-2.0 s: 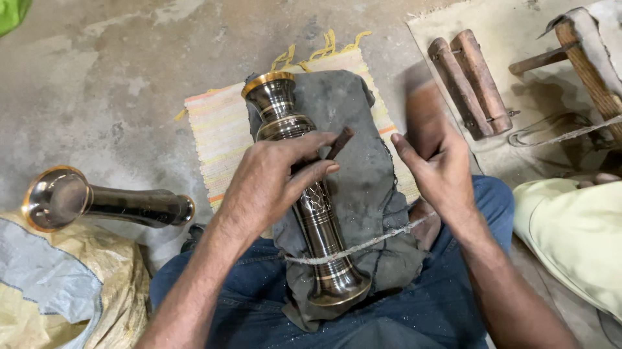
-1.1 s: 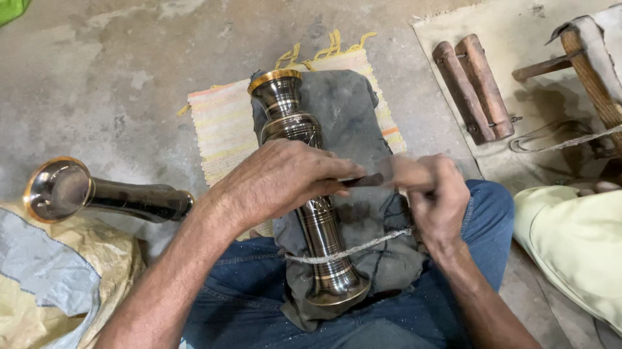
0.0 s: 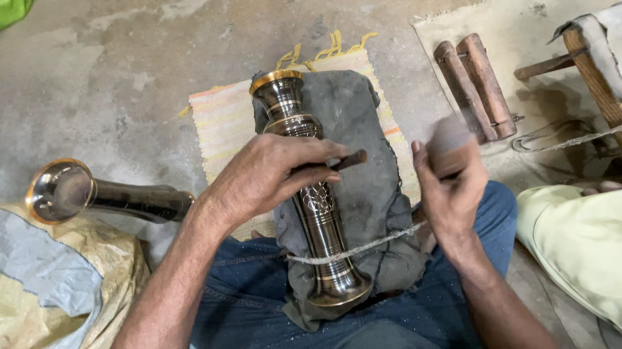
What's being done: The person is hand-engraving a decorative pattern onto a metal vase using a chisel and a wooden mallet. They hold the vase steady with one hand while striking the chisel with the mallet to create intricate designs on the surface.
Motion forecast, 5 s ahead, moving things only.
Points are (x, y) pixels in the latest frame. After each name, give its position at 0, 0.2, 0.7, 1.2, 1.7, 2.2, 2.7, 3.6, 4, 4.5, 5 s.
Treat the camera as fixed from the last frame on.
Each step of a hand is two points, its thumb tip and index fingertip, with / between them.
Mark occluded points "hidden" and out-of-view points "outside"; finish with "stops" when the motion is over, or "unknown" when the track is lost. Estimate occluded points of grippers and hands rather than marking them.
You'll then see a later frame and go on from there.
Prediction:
small metal chisel: (342, 164) (334, 158) (285, 158) (282, 173) (289, 175) (296, 171) (301, 157) (354, 136) (358, 145) (252, 176) (258, 167)
wooden block mallet: (452, 155) (428, 140) (361, 131) (350, 109) (393, 91) (401, 87) (394, 85) (405, 136) (408, 151) (365, 280) (315, 280)
engraved dark metal vase with gold rim: (313, 194) (313, 194) (313, 194) (313, 194) (313, 194) (313, 194) (313, 194) (313, 194) (313, 194) (308, 193) (300, 195)
left hand: (333, 183)/(346, 156) (329, 180)/(335, 150) (296, 166)/(278, 152) (290, 174)/(278, 173) (300, 175)/(280, 180) (304, 170)/(284, 171) (313, 162)/(297, 159) (354, 153)/(349, 126) (353, 163)/(353, 136) (267, 181)/(255, 162) (273, 169)/(255, 148)
right hand: (416, 149)/(436, 143) (409, 156)/(418, 142) (366, 136)/(356, 112) (339, 114)/(320, 82) (361, 104)/(354, 81) (361, 97)/(362, 70) (391, 88)/(378, 60) (404, 156)/(413, 137) (414, 173)/(421, 152) (347, 322)/(338, 307) (295, 329)/(306, 316)

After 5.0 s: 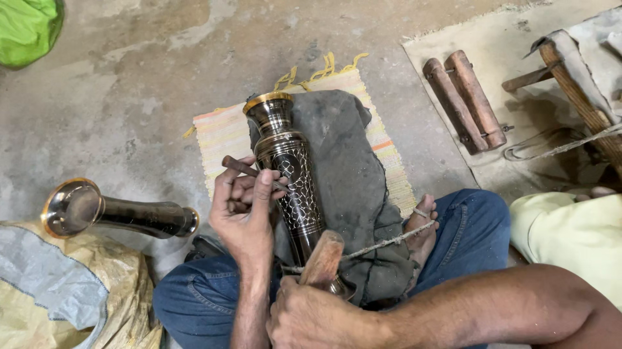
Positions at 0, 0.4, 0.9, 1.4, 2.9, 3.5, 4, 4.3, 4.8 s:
small metal chisel: (253, 173) (254, 175) (255, 173) (258, 168) (267, 174) (280, 154) (305, 141) (308, 141) (320, 142)
wooden block mallet: (313, 283) (349, 284) (341, 285) (367, 180) (324, 88) (378, 86) (375, 110) (384, 108) (394, 99)
left hand: (266, 175)/(250, 156) (267, 176)/(252, 158) (269, 177)/(249, 157) (274, 174)/(256, 157) (277, 172)/(258, 177) (297, 161)/(281, 140) (312, 162)/(298, 135) (313, 162)/(303, 132) (322, 161)/(316, 133)
right hand: (293, 332)/(304, 319) (328, 331)/(313, 315) (316, 335)/(311, 317) (367, 189)/(358, 170) (300, 99)/(273, 85) (357, 94)/(354, 73) (378, 136)/(382, 118) (387, 127)/(393, 104) (388, 127)/(394, 113)

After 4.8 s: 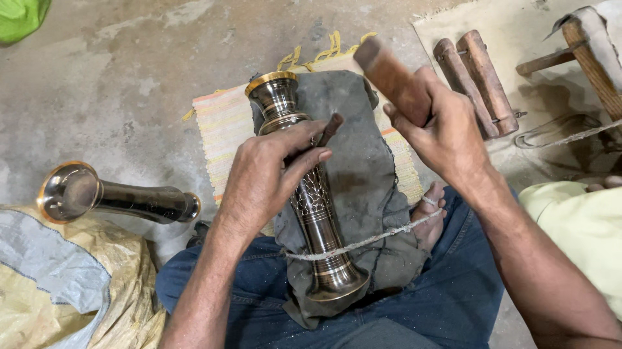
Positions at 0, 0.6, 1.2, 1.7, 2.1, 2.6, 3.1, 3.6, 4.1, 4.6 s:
small metal chisel: (326, 135) (281, 147) (279, 153) (277, 172) (216, 227) (246, 202) (320, 179) (329, 164) (346, 181) (338, 176)
wooden block mallet: (403, 89) (351, 72) (330, 75) (354, 95) (371, 303) (372, 290) (407, 194) (407, 136) (403, 185) (425, 191)
left hand: (327, 155)/(321, 125) (294, 154)/(272, 134) (293, 161)/(270, 144) (288, 171)/(272, 175) (223, 222)/(212, 226) (257, 199)/(246, 199) (327, 196)/(319, 165) (331, 188)/(319, 158) (344, 203)/(346, 179) (335, 198)/(334, 167)
right hand: (396, 118)/(403, 104) (358, 84)/(355, 61) (331, 83)/(329, 66) (329, 106)/(318, 86) (379, 317)/(350, 278) (372, 303)/(365, 256) (395, 219)/(403, 189) (399, 163)/(414, 144) (406, 195)/(418, 183) (402, 202)/(414, 183)

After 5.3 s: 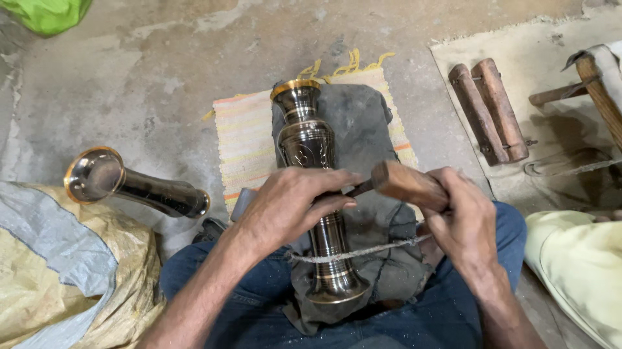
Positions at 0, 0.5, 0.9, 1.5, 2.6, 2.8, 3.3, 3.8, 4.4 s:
small metal chisel: (356, 191) (310, 178) (292, 195) (341, 177) (351, 223) (339, 190) (347, 194) (357, 213) (335, 192)
wooden block mallet: (420, 189) (378, 114) (336, 112) (404, 140) (416, 220) (462, 194) (437, 191) (426, 218) (416, 187)
left hand: (350, 210)/(359, 183) (320, 191)/(305, 168) (305, 200)/(287, 190) (339, 199)/(338, 170) (331, 235)/(348, 213) (331, 210)/(341, 183) (338, 210)/(350, 186) (340, 222)/(358, 206) (328, 211)/(335, 182)
right hand: (421, 192)/(434, 175) (376, 131)/(374, 109) (343, 116)/(317, 101) (410, 155)/(412, 144) (405, 197)/(421, 193) (427, 187)/(448, 175) (423, 190)/(436, 175) (416, 191)/(432, 190) (427, 181)/(428, 164)

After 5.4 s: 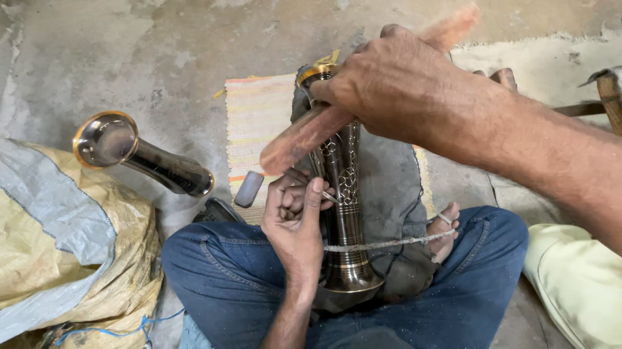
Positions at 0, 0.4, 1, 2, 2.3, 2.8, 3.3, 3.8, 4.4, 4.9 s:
small metal chisel: (307, 182) (302, 171) (266, 175) (391, 166) (380, 153) (332, 164) (326, 173) (326, 172) (329, 175) (341, 167)
wooden block mallet: (367, 93) (389, 113) (375, 302) (457, 148) (427, 152) (397, 95) (442, 110) (408, 118) (431, 120) (440, 119)
left hand: (317, 183)/(311, 178) (313, 173)/(306, 157) (274, 174)/(268, 162) (386, 181)/(388, 160) (380, 170)/(377, 145) (345, 172)/(325, 153) (336, 173)/(322, 163) (339, 177)/(318, 165) (334, 176)/(315, 169) (349, 172)/(337, 161)
right hand: (352, 96)/(329, 85) (373, 119)/(372, 104) (387, 315)/(373, 269) (434, 163)/(445, 154) (436, 161)/(444, 142) (404, 114)/(409, 83) (426, 108)/(411, 87) (424, 118)/(409, 98) (424, 119)/(419, 94) (427, 121)/(428, 94)

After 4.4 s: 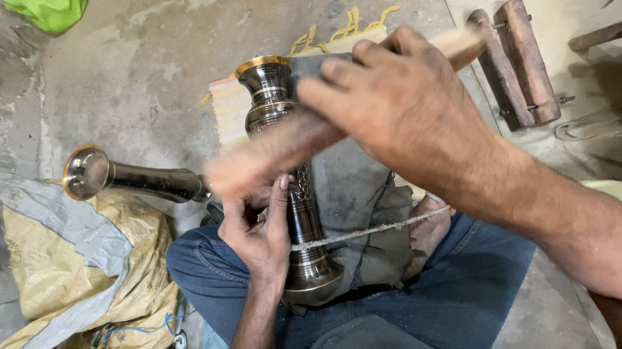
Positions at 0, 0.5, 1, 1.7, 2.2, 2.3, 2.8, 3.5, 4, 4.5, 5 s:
small metal chisel: (274, 184) (283, 174) (311, 145) (296, 143) (270, 170) (263, 168) (266, 176) (284, 143) (309, 134) (331, 151) (288, 140)
wooden block mallet: (345, 113) (366, 106) (384, 117) (381, 112) (349, 93) (327, 96) (328, 103) (343, 79) (387, 115) (409, 143) (366, 111)
left hand: (279, 184)/(258, 180) (292, 178)/(277, 169) (310, 171)/(307, 140) (304, 163)/(291, 133) (278, 171)/(258, 160) (277, 175)/(259, 167) (277, 175)/(256, 175) (296, 163)/(279, 144) (315, 159)/(306, 125) (324, 171)/(328, 145) (296, 157)/(281, 129)
right hand: (344, 112)/(316, 90) (355, 110)/(339, 83) (385, 127)/(389, 106) (386, 127)/(394, 109) (340, 94)/(318, 71) (338, 104)/(308, 74) (330, 104)/(301, 67) (361, 103)/(355, 71) (385, 129)/(391, 105) (392, 155)/(405, 132) (376, 118)/(376, 96)

